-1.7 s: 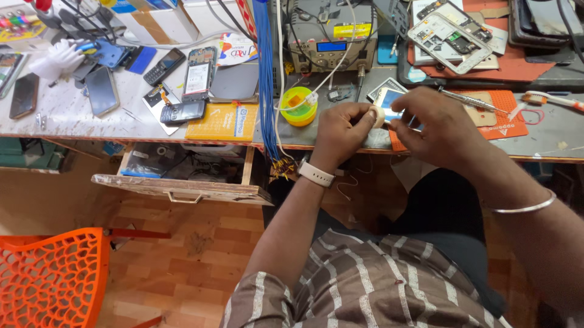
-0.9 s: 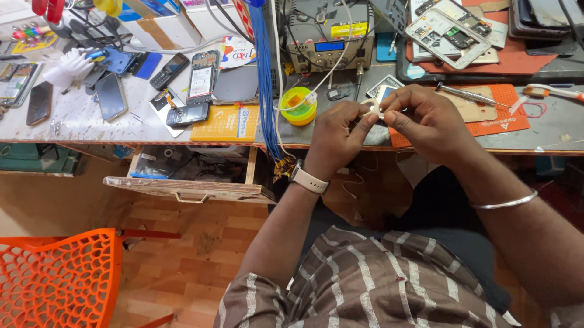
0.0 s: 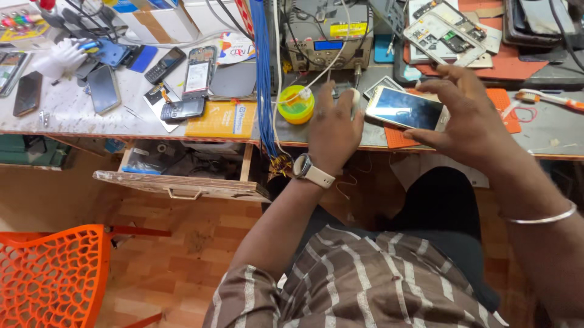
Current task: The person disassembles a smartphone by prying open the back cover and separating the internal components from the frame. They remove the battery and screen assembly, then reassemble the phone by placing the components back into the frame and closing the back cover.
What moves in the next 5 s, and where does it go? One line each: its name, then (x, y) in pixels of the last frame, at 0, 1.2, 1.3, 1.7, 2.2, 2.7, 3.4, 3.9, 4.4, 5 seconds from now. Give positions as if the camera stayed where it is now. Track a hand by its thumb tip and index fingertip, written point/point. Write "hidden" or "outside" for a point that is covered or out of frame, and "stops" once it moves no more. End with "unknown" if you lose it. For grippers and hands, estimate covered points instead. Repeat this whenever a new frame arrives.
gold smartphone with black screen: (407, 109) (429, 116) (429, 116) (430, 114) (430, 114) (430, 113) (419, 115) stops
small roll of white tape: (354, 98) (340, 117) (340, 117) (340, 117) (340, 117) (340, 117) (340, 117) (321, 119) (343, 105) (385, 147)
left hand: (362, 111)/(352, 90) (390, 141)/(400, 123) (392, 142)/(399, 124) (391, 140)/(400, 123) (390, 141)/(399, 124) (395, 139)/(399, 121) (391, 146)/(391, 126) (313, 120)/(302, 109) (347, 116)/(338, 102) (387, 160)/(382, 142)
right hand: (407, 131)/(420, 86) (415, 142)/(422, 142) (414, 142)/(421, 141) (413, 138)/(420, 139) (412, 136)/(419, 137) (434, 116)/(442, 121) (422, 137)/(429, 135) (406, 140)/(414, 134) (390, 150)/(396, 142) (397, 153)/(389, 143)

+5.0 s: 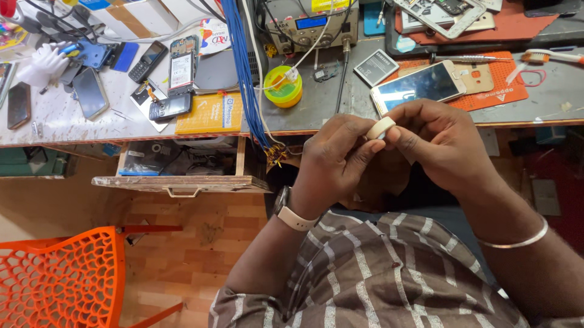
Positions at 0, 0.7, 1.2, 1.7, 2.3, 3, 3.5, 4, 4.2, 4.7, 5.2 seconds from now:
gold smartphone with black screen: (418, 89) (418, 89) (418, 89) (418, 89) (418, 89) (418, 89) (413, 93) (416, 90) (404, 85) (372, 143) (374, 150)
small roll of white tape: (381, 128) (378, 129) (379, 132) (379, 128) (375, 129) (370, 127) (321, 78) (323, 84) stops
left hand: (383, 143)/(377, 124) (378, 149)/(365, 95) (370, 141)/(381, 93) (368, 140)/(376, 87) (371, 143)/(363, 78) (368, 127)/(364, 132) (340, 100)/(330, 83) (370, 121)/(352, 102) (383, 114)/(357, 85) (368, 113)/(380, 97) (378, 122)/(387, 105)
right hand: (394, 133)/(386, 123) (388, 141)/(395, 117) (384, 145)/(387, 134) (385, 141)/(386, 125) (386, 140)/(393, 133) (390, 139)/(409, 146) (416, 118)/(410, 65) (418, 97)/(413, 42) (407, 88)/(439, 46) (411, 139)/(418, 132) (409, 143)/(408, 135)

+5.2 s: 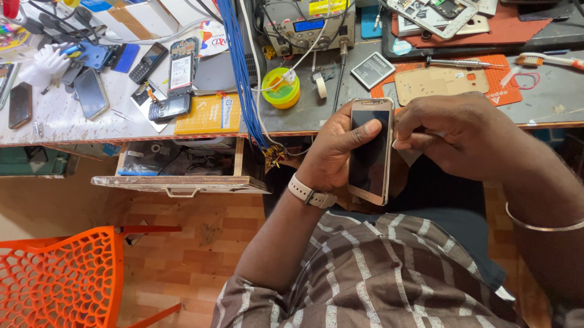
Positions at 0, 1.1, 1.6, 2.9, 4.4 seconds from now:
gold smartphone with black screen: (370, 151) (368, 158) (365, 131) (380, 69) (368, 75)
silver phone mid-frame: hidden hidden hidden (384, 68) (432, 61)
left hand: (374, 124)/(384, 107) (373, 132)/(381, 119) (361, 99)/(366, 89) (388, 89)/(386, 50) (360, 71)/(385, 53)
right hand: (405, 145)/(404, 136) (399, 134)/(404, 117) (397, 153)/(383, 151) (397, 103)/(388, 93) (455, 76)/(449, 70)

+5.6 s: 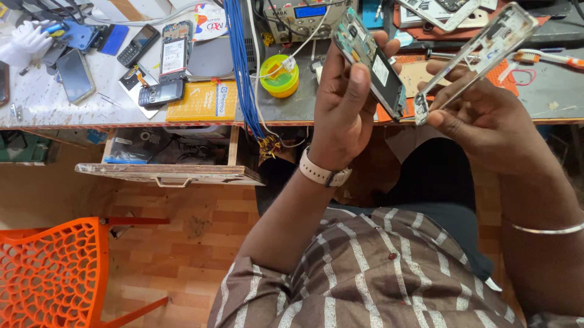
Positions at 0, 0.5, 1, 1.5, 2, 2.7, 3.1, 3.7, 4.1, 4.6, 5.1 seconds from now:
gold smartphone with black screen: (369, 64) (389, 76) (397, 64) (394, 74) (381, 74) (375, 73) (376, 71) (387, 90) (403, 86) (415, 82) (397, 86)
silver phone mid-frame: (474, 64) (466, 75) (421, 66) (399, 74) hidden hidden hidden hidden hidden hidden hidden
left hand: (356, 73)/(364, 45) (394, 102)/(366, 35) (408, 111)/(380, 46) (398, 89)/(360, 56) (370, 66)/(355, 47) (356, 58)/(354, 57) (361, 63)/(355, 51) (386, 77)/(379, 65) (390, 80)/(386, 73) (392, 93)/(388, 81) (382, 93)/(378, 79)
right hand: (435, 118)/(430, 92) (425, 137)/(453, 51) (415, 137)/(422, 65) (397, 133)/(400, 77) (412, 103)/(399, 98) (401, 104)/(390, 95) (409, 96)/(398, 90) (403, 87)/(405, 79) (412, 80)/(419, 66) (421, 91)/(437, 64) (414, 98)/(424, 79)

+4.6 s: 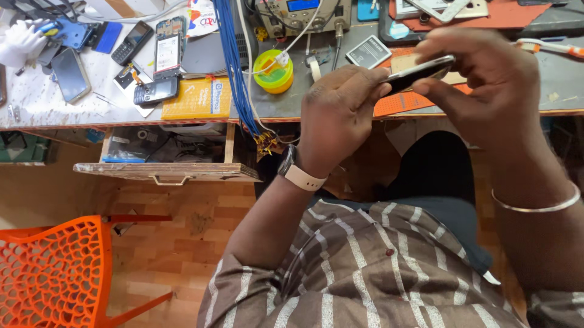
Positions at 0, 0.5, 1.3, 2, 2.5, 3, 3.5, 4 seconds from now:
gold smartphone with black screen: (411, 76) (392, 79) (410, 53) (393, 69) (381, 82) (380, 83) (381, 88) (376, 96)
left hand: (387, 87)/(383, 75) (377, 88)/(373, 74) (392, 62)/(388, 46) (383, 74)/(373, 52) (377, 84)/(377, 67) (376, 84)/(377, 67) (374, 88)/(374, 72) (377, 101)/(377, 86)
right hand: (417, 85)/(433, 57) (410, 92)/(420, 72) (432, 52)/(436, 45) (416, 60)/(428, 58) (411, 78)/(396, 69) (404, 82)/(395, 73) (408, 88)/(391, 75) (385, 97)/(394, 89)

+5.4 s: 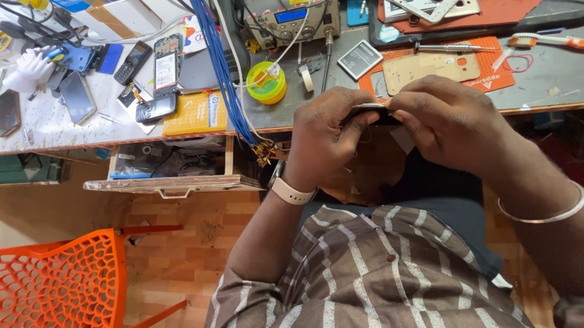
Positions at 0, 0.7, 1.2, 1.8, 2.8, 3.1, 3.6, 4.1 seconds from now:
gold smartphone with black screen: (374, 111) (379, 89) (392, 85) (410, 84) (436, 86) (422, 84) (397, 81) (394, 81)
left hand: (372, 117)/(372, 98) (366, 89)/(363, 92) (378, 93)/(375, 72) (377, 76)/(380, 77) (411, 101)/(411, 63) (397, 103)/(397, 69) (376, 101)/(366, 57) (375, 102)/(363, 60)
right hand: (400, 114)/(394, 102) (422, 77)/(422, 64) (404, 87)/(392, 81) (419, 90)/(412, 76) (454, 87)/(437, 75) (438, 86)/(424, 72) (413, 84)/(396, 70) (408, 85)/(393, 69)

